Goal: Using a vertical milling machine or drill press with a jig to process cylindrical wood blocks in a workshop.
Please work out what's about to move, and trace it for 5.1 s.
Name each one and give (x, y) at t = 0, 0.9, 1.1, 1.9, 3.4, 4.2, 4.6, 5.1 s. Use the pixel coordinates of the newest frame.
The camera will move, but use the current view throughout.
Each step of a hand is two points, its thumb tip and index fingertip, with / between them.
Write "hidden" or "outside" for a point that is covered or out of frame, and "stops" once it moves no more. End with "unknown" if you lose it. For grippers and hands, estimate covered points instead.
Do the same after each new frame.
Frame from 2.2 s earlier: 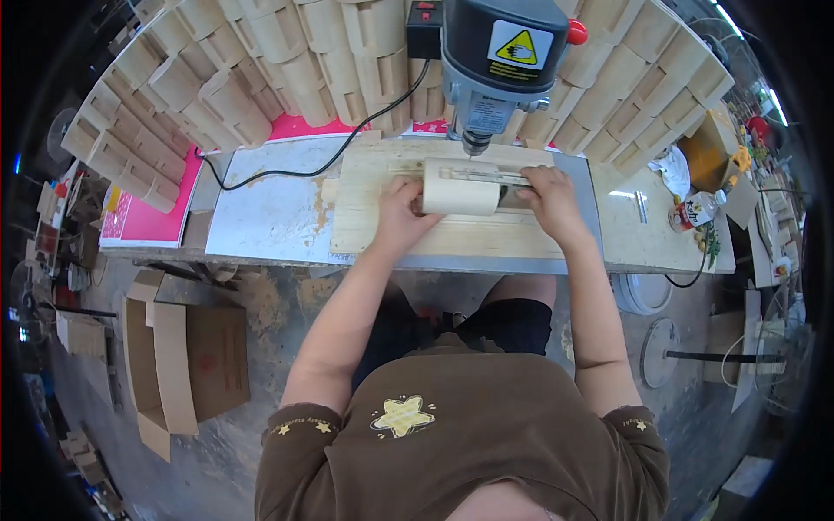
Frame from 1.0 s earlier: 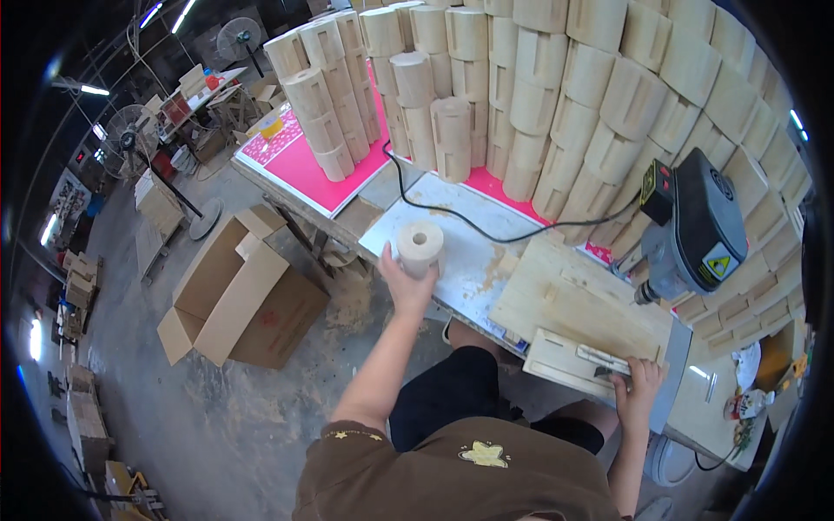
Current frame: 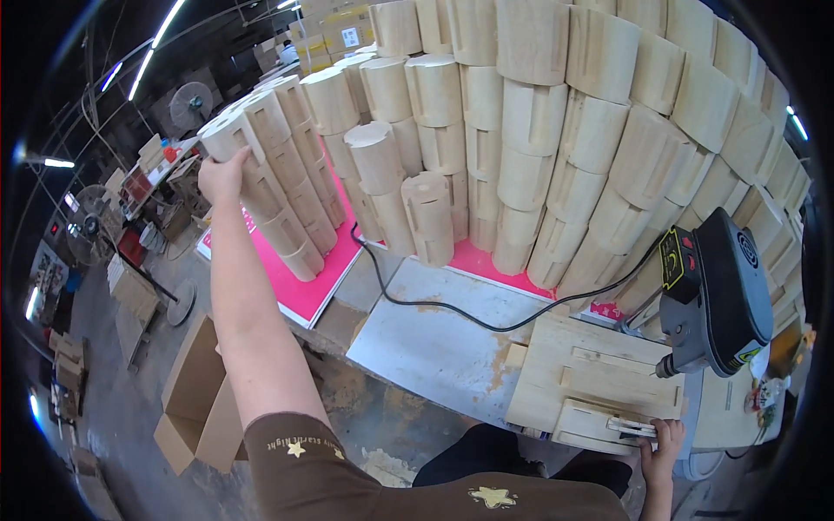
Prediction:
cylindrical wood block: (532, 40) (532, 40) (547, 48) (544, 30) (590, 409) (601, 359) stops
wooden jig with metal guide: (609, 429) (604, 429) (607, 428) (607, 428) (642, 426) (646, 381) stops
drill press feed lever with red knob: (763, 301) (763, 301) (763, 301) (763, 301) (763, 301) hidden hidden (757, 320)
left hand: (247, 148)/(219, 156) (588, 45)/(532, 0) (614, 54)/(561, 11) (682, 109)/(647, 7) (581, 406)/(579, 386) (585, 396)/(587, 364) stops
right hand: (641, 443)/(655, 426) (629, 441)/(646, 423) (627, 439)/(643, 422) (625, 435)/(642, 418) (647, 427)/(664, 406) (647, 383)/(668, 361) (742, 331)/(761, 303) (763, 313)/(754, 317)

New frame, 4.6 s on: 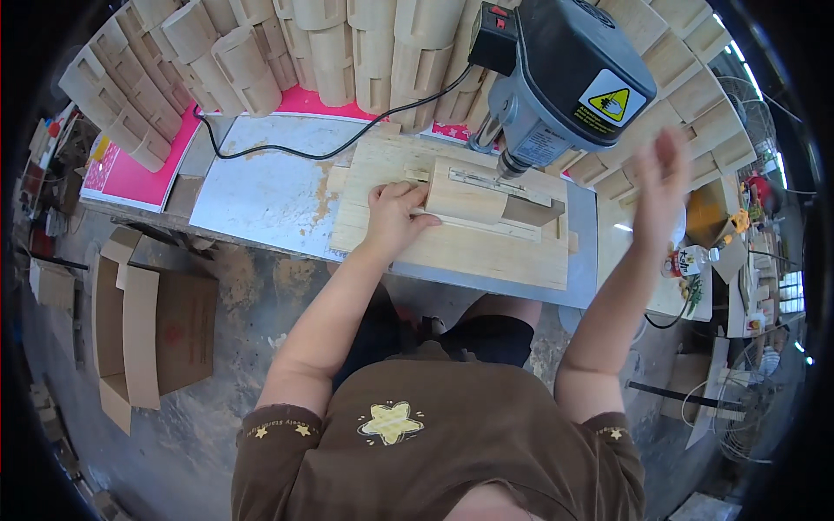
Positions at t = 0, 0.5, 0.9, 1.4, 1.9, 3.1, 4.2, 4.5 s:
cylindrical wood block: (467, 191) (468, 192) (468, 191) (465, 192) (492, 199) (483, 199) (345, 204) (390, 252)
wooden jig with metal guide: (516, 208) (518, 210) (518, 210) (515, 210) (539, 216) (532, 215) (481, 253) (475, 264)
drill press feed lever with red knob: hidden (647, 119) (605, 188) (575, 182) (635, 74) (617, 188) (641, 84) (641, 84)
left hand: (435, 223)/(429, 187) (437, 224)/(432, 189) (436, 224)/(433, 189) (432, 222)/(431, 188) (460, 223)/(455, 196) (456, 225)/(450, 198) (332, 210)/(326, 209) (369, 233)/(360, 251)
right hand: (630, 144)/(658, 123) (652, 105)/(642, 119) (606, 200)/(605, 180) (559, 206)/(566, 181) (632, 62)/(628, 62) (611, 165)/(608, 180) (521, 251)/(528, 231) (509, 263)/(516, 243)

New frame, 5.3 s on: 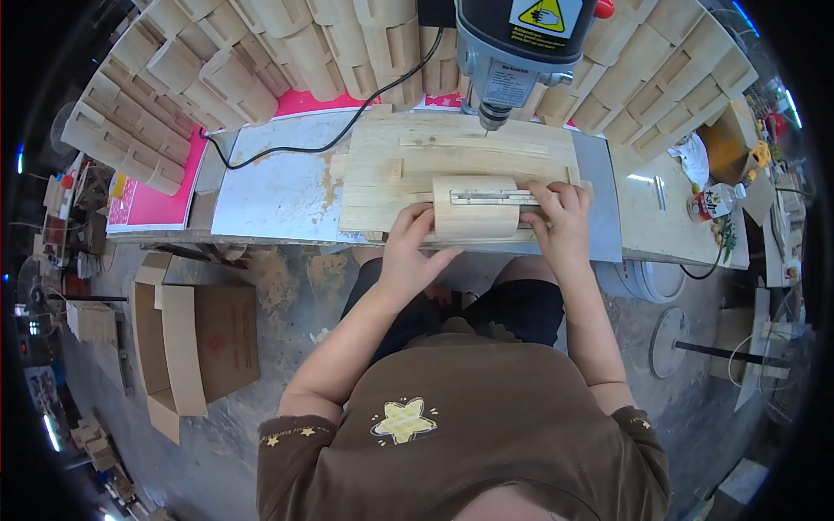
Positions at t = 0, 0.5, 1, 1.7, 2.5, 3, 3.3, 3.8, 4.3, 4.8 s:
cylindrical wood block: (474, 208) (471, 159) (462, 158) (461, 163) (437, 166) (460, 162) (476, 158) (490, 159) (505, 162) (503, 155)
wooden jig with metal guide: (525, 212) (517, 166) (509, 167) (516, 170) (478, 167) (516, 163) (533, 163) (534, 168) (559, 172) (554, 165)
drill press feed lever with red knob: (603, 9) (603, 9) (603, 9) (607, 40) (567, 149) (575, 18) (620, 44) (576, 142) (634, 83) (602, 4)
left hand: (454, 247)/(434, 203) (450, 198)/(432, 159) (435, 193)/(424, 163) (434, 194)/(426, 170) (418, 197)/(409, 177) (445, 194)/(433, 172) (454, 190)/(443, 161) (463, 194)/(452, 162) (476, 193)/(465, 168) (478, 190)/(465, 156)
right hand: (528, 214)/(533, 185) (519, 165)/(524, 136) (509, 165)/(516, 135) (597, 15)/(602, 23) (535, 155)/(541, 145) outside (590, 23)/(590, 47) (551, 153)/(551, 144) (627, 64)/(621, 66) (598, 89)/(596, 71)

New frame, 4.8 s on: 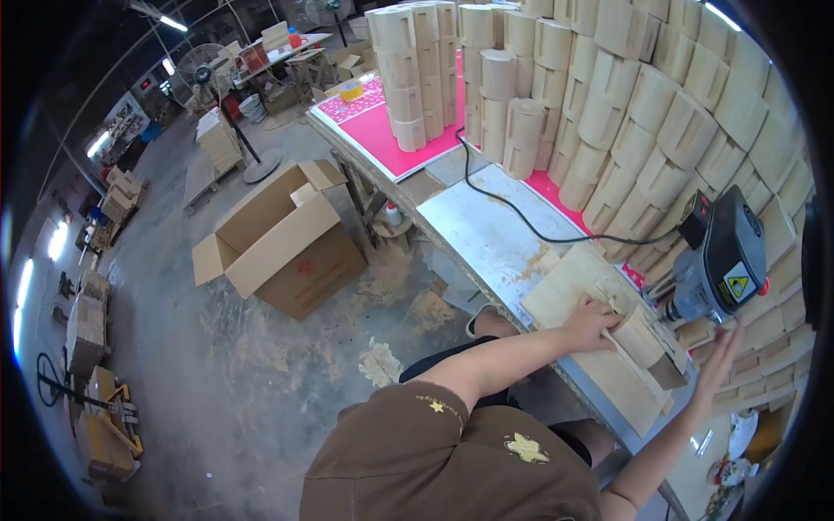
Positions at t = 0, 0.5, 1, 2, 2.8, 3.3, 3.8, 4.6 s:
cylindrical wood block: (640, 337) (594, 320) (544, 289) (613, 356) (615, 320) (615, 318) (615, 319) (630, 333)
wooden jig with metal guide: (663, 367) (621, 365) (605, 371) (637, 382) (641, 351) (641, 351) (641, 351) (653, 363)
drill press feed lever with red knob: (762, 287) (762, 287) (762, 287) (762, 287) (762, 287) (729, 332) (695, 344) (736, 326)
left hand: (607, 349)/(618, 320) (563, 324)/(572, 303) (533, 250)/(528, 266) (575, 374)/(592, 336) (583, 330)/(594, 303) (582, 330)/(594, 302) (583, 330)/(593, 303) (598, 340)/(610, 315)
right hand: (724, 332)/(731, 319) (647, 385)/(657, 372) (634, 396)/(647, 385) (635, 387)/(656, 371) (743, 312)/(762, 301) (732, 325)/(729, 330) (678, 354)/(684, 341) (747, 310)/(740, 319)

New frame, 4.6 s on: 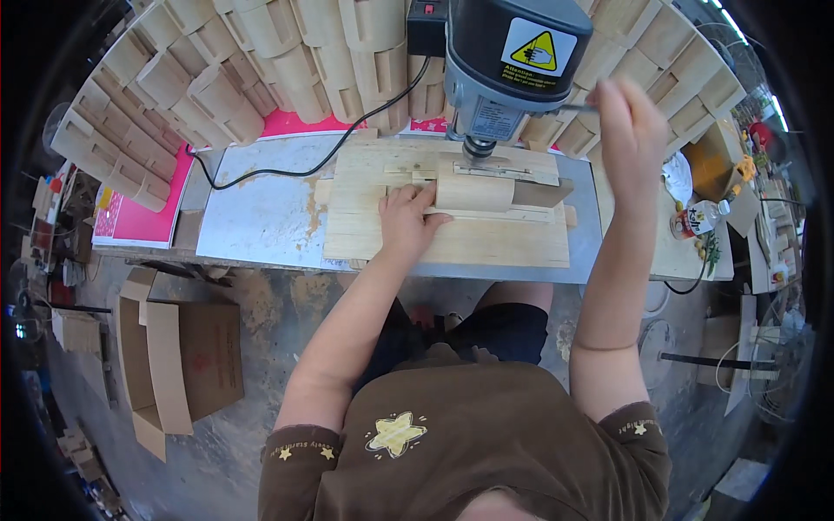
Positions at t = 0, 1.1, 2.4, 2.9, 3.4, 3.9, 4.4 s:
cylindrical wood block: (474, 185) (474, 183) (246, 214) (253, 221) (170, 184) (172, 164) (163, 156)
wooden jig with metal guide: (525, 194) (526, 194) (472, 246) (475, 242) (484, 237) (489, 241) (480, 238)
drill press feed lever with red knob: (597, 108) (593, 38) (599, 34) stops
left hand: (446, 216)/(437, 185) (452, 216)/(439, 184) (270, 230)/(247, 222) (272, 239)/(236, 231) (188, 189)/(169, 193) (190, 164)/(169, 176) (176, 140)/(158, 162)
right hand: (602, 80)/(598, 95) (581, 46)/(569, 56) (519, 243)/(533, 221) (522, 240)/(535, 219) (530, 243)/(545, 223) (539, 254)/(553, 231) (528, 253)/(544, 229)

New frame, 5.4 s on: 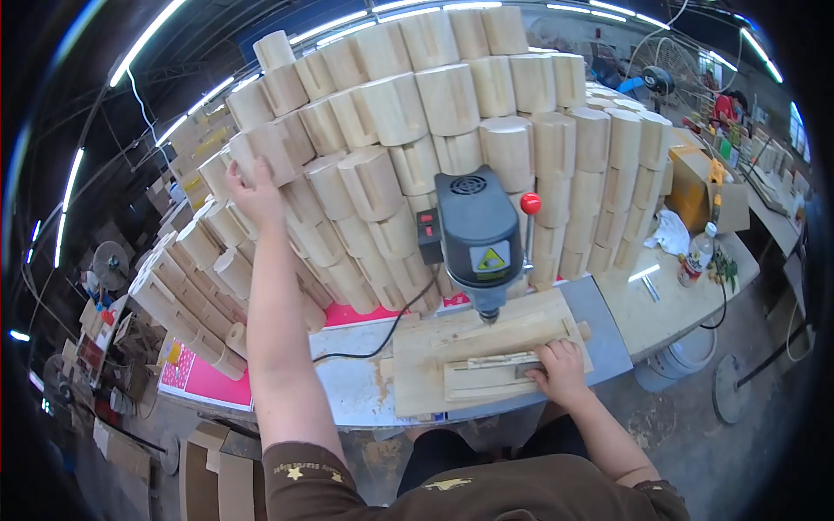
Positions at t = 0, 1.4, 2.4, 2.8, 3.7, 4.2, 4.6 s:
cylindrical wood block: (267, 154) (501, 373) (480, 339) (482, 339) (480, 340) (504, 334) (506, 335)
wooden jig with metal guide: (495, 375) (538, 366) (519, 334) (526, 331) (523, 333) (545, 326) (548, 326)
drill press feed lever with red knob: (530, 203) (530, 203) (530, 203) (531, 202) (541, 301) (534, 195) (556, 272)
left hand: (264, 158)/(238, 161) (462, 337)/(467, 331) (468, 371)/(455, 349) (468, 371)/(457, 353) (468, 373)/(456, 352) (488, 365)/(474, 345) (489, 365)/(475, 349)
right hand: (532, 375)/(538, 352) (539, 362)/(541, 345) (520, 324)/(523, 302) (518, 173)/(519, 189) (538, 314)/(533, 305) (526, 177)/(535, 187) (550, 260)/(557, 266)

